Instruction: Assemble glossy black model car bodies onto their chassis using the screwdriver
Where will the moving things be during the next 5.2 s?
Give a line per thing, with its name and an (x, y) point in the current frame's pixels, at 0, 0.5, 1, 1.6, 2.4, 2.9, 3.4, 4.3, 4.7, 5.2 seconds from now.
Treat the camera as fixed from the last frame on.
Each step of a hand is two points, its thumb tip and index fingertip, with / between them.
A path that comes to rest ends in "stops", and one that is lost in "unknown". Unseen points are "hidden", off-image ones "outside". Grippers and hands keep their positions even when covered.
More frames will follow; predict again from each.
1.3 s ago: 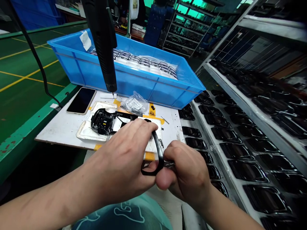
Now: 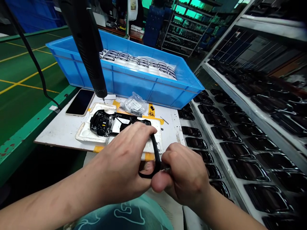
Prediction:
black-framed tinted model car window: (153, 159) (151, 159) (149, 159) (145, 160) (135, 157) (134, 171) (145, 184) (135, 191) (138, 154) (145, 149)
red and black utility knife: (166, 169) (162, 163) (160, 164) (158, 164) (187, 121) (177, 141) stops
left hand: (145, 164)/(158, 137) (143, 164)/(156, 136) (144, 168)/(156, 136) (143, 167)/(154, 137) (146, 171)/(153, 138) (121, 219)/(170, 170) outside/(162, 202) unknown
right hand: (154, 187)/(165, 169) (147, 192)/(162, 167) (146, 188)/(159, 170) (143, 191)/(158, 169) (179, 130)/(182, 130) (173, 126)/(175, 127) unknown

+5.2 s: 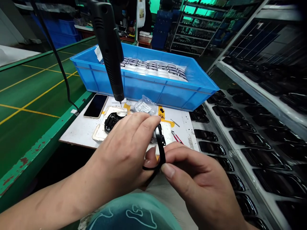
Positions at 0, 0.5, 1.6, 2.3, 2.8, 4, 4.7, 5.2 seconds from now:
left hand: (145, 147)/(160, 120) (146, 145)/(159, 117) (154, 147)/(158, 119) (150, 141)/(155, 136) (149, 141)/(157, 134) (147, 142)/(156, 135) (148, 139)/(158, 132) (149, 142)/(159, 133)
right hand: (160, 166)/(161, 168) (160, 162)/(160, 166) (164, 156)/(163, 159) (166, 156)/(165, 161) (166, 156)/(165, 161) (165, 155)/(164, 159) (166, 152)/(165, 161) (193, 138)/(168, 155)

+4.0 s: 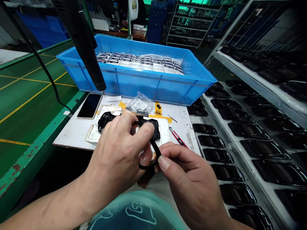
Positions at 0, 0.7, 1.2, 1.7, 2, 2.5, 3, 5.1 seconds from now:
black-framed tinted model car window: (148, 146) (149, 146) (147, 145) (151, 150) (149, 151) (145, 156) (155, 156) hidden
glossy black model car body: (129, 125) (129, 125) (129, 125) (129, 125) (129, 125) (129, 125) (129, 125) (139, 124)
left hand: (140, 142)/(149, 133) (140, 139)/(151, 130) (142, 141)/(151, 131) (146, 144)/(151, 133) (146, 145)/(152, 134) (165, 158)/(159, 139) (169, 167)/(171, 140) (135, 144)/(140, 131)
right hand: (157, 156)/(155, 161) (158, 152)/(157, 162) (187, 135)/(161, 155) (174, 228)/(183, 168) (176, 224)/(175, 159) (161, 162)/(158, 164) (158, 154)/(153, 156) unknown

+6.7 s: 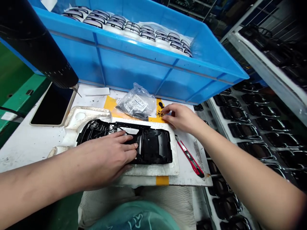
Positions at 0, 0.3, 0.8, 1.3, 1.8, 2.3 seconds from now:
black electric screwdriver: (36, 42) (36, 42) (36, 42) (36, 42) outside (84, 2)
left hand: (132, 162)/(137, 157) (128, 162)/(137, 157) (129, 162)/(134, 158) (132, 166)/(130, 160) (133, 155)/(128, 154) (134, 151)/(131, 147)
right hand: (164, 118)/(162, 115) (160, 115)/(162, 118) (149, 106)/(158, 111) (82, 106)/(85, 106) (80, 102)/(78, 103) (90, 102)/(94, 103)

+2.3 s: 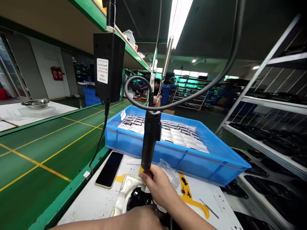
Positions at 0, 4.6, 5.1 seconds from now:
left hand: outside (164, 211)/(164, 217) (164, 212)/(162, 218)

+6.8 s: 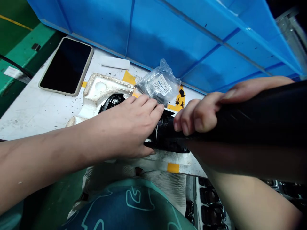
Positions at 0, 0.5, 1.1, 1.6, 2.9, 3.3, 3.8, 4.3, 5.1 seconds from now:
glossy black model car body: (151, 127) (151, 127) (190, 163) (213, 169) (222, 203) (212, 194) (219, 183) (236, 198) (226, 196)
left hand: (154, 148)/(161, 113) (158, 150)/(170, 111) unknown

